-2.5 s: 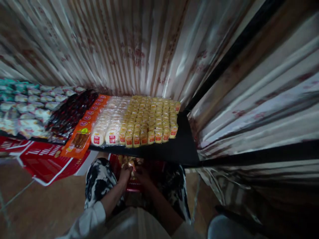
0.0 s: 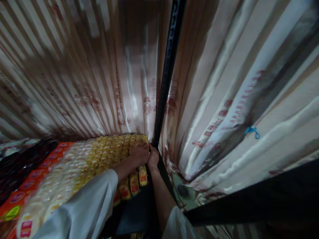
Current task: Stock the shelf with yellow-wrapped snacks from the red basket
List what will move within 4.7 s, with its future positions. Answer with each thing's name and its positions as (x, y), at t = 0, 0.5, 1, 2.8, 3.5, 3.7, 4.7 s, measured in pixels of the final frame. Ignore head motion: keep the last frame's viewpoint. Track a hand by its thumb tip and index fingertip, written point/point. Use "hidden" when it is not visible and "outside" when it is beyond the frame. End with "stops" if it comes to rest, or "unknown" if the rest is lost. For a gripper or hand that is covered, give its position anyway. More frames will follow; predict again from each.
yellow-wrapped snack with red label: hidden hidden hidden hidden outside outside (131, 230)

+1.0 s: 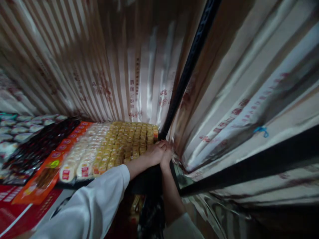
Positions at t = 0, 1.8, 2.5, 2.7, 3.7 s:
yellow-wrapped snack with red label: hidden hidden (110, 213) (113, 217) (140, 190)

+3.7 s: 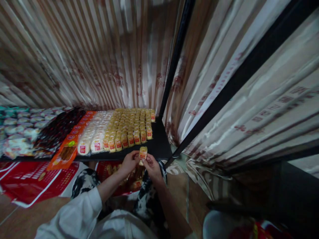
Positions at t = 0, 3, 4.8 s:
yellow-wrapped snack with red label: (143, 154) (153, 118) (153, 118)

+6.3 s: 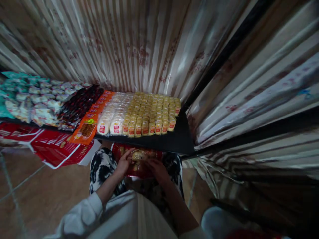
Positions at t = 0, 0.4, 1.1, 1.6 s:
yellow-wrapped snack with red label: (139, 156) (153, 157) (173, 146) (186, 134)
left hand: (132, 161)/(135, 149) (145, 160)/(149, 150) (167, 151)/(170, 152) (179, 144)/(181, 144)
right hand: (148, 161)/(147, 161) (163, 161)/(161, 162) (181, 151)/(181, 147) (186, 137)/(189, 131)

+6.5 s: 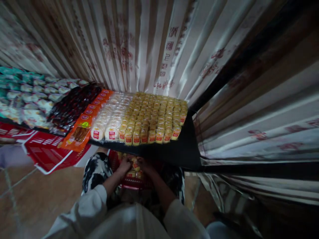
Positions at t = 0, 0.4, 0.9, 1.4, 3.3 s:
yellow-wrapped snack with red label: (134, 163) (133, 167) (163, 159) (191, 139) (184, 121)
left hand: (132, 163)/(134, 158) (134, 167)/(134, 161) (164, 157)/(167, 153) (195, 137)/(197, 130) (193, 142)/(195, 137)
right hand: (134, 161)/(135, 162) (135, 169)/(133, 166) (168, 163)/(169, 152) (190, 145)/(195, 137) (190, 135)/(190, 128)

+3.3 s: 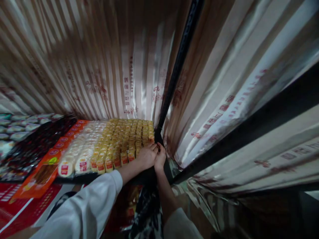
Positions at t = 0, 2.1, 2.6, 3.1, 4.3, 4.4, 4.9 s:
yellow-wrapped snack with red label: hidden hidden hidden (109, 198) (152, 161) (156, 156) (155, 142)

